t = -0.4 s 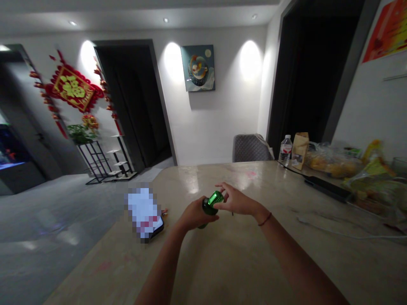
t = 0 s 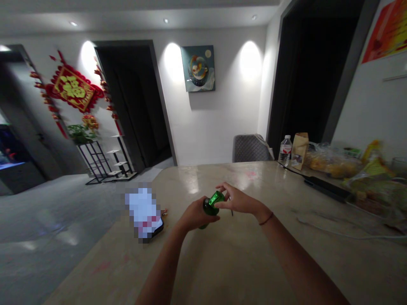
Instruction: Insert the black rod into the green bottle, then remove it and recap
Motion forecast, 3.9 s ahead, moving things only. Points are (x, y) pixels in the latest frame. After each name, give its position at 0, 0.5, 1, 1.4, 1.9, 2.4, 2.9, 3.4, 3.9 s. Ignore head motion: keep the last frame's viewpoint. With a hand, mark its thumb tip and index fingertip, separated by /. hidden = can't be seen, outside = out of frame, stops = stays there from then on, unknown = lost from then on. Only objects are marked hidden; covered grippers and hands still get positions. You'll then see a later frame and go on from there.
shiny green bottle cap: (217, 198) (219, 198) (221, 198) (220, 199) (220, 194) (235, 194) (242, 195) (245, 195) (246, 196)
right hand: (216, 205)/(215, 190) (217, 206)/(216, 194) (216, 202)/(218, 195) (218, 200)/(219, 195) (224, 198)/(221, 188) (236, 201)/(232, 192) (244, 200)/(243, 191) (246, 200)/(247, 191) (232, 202)/(235, 202)

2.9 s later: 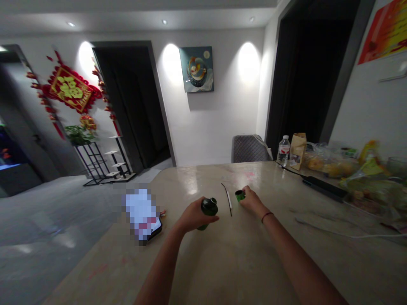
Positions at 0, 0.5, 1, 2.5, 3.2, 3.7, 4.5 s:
thin black rod: (228, 199) (228, 199) (228, 199) (223, 203) (222, 201) (222, 207) (235, 176)
right hand: (242, 200)/(241, 192) (245, 201)/(245, 192) (231, 203)/(234, 202) (213, 193)/(212, 194) (226, 208)/(229, 207) (233, 207)/(231, 207) (255, 162)/(255, 168)

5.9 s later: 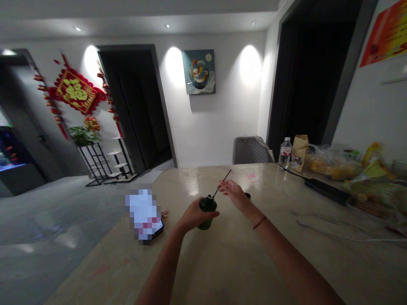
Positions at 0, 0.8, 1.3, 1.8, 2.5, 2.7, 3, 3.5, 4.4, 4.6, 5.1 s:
green glass bottle: (207, 212) (208, 204) (211, 208) (214, 210) (214, 211) (214, 210) (213, 205) (214, 200) (216, 191) stops
thin black rod: (220, 185) (206, 177) (211, 182) (220, 186) (220, 186) (221, 186) (220, 182) (221, 178) (223, 173) stops
left hand: (218, 214)/(211, 206) (215, 198)/(210, 196) (216, 205)/(212, 199) (216, 206)/(213, 203) (196, 201)/(204, 205) (197, 202)/(205, 206) (199, 203)/(203, 204) (199, 204)/(201, 204) (200, 205)/(202, 205) (200, 205)/(202, 205) (201, 206)/(206, 209)
right hand: (221, 183)/(219, 185) (211, 220)/(209, 204) (210, 222)/(212, 207) (213, 227)/(213, 210) (216, 226)/(215, 211) (214, 225)/(215, 210) (212, 221)/(213, 210) unknown

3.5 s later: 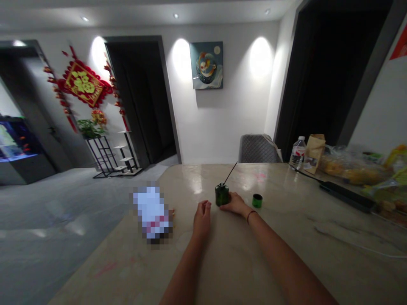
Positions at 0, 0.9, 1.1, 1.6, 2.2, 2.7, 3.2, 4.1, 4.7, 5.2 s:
green glass bottle: (223, 198) (224, 190) (224, 189) (225, 188) (225, 189) (224, 190) (224, 190) (226, 190) (227, 190) (230, 191)
left hand: (208, 203)/(209, 202) (209, 204)/(211, 204) (209, 203)/(211, 204) (210, 205)/(215, 209) (210, 196)/(212, 194) (216, 185)/(215, 182) (217, 187)/(221, 185) (224, 195)/(221, 188) (224, 198)/(222, 190) (224, 197)/(224, 191)

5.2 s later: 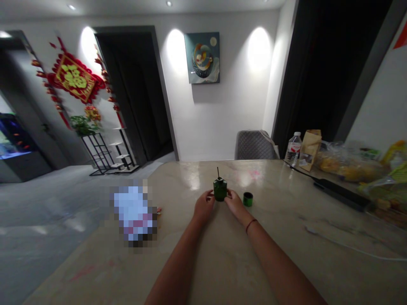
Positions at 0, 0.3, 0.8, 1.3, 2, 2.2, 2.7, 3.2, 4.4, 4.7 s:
thin black rod: (218, 173) (218, 172) (213, 172) (207, 170) (207, 168) (210, 166) stops
left hand: (213, 197)/(213, 190) (214, 196)/(214, 192) (215, 197)/(215, 191) (212, 194)/(209, 188) (211, 195)/(208, 191) (211, 196)/(208, 187) (211, 201)/(211, 188) (214, 202)/(211, 194) (198, 227)/(208, 203) (199, 225)/(207, 204)
right hand: (224, 198)/(222, 188) (225, 197)/(222, 187) (228, 196)/(225, 190) (227, 196)/(224, 191) (226, 197)/(221, 193) (227, 196)/(222, 192) (223, 200)/(221, 190) (220, 205)/(216, 197) (237, 218)/(224, 199) (237, 218)/(227, 201)

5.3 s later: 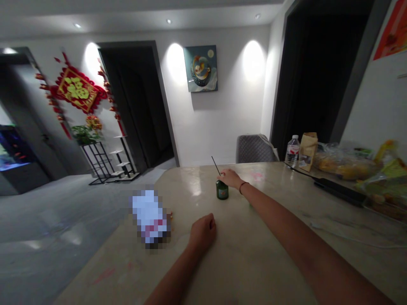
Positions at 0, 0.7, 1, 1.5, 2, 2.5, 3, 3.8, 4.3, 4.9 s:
thin black rod: (218, 169) (223, 159) (218, 173) (219, 171) (216, 173) (218, 173) (216, 176) (219, 161) (240, 174) (228, 205)
right hand: (218, 177)/(219, 175) (225, 160)/(225, 162) (222, 178)/(222, 180) (222, 180)/(224, 178) (223, 180)/(223, 173) (223, 181)/(224, 175) (222, 181)/(223, 177) (223, 169)/(224, 169) (233, 175)/(235, 178) (239, 200)/(232, 203)

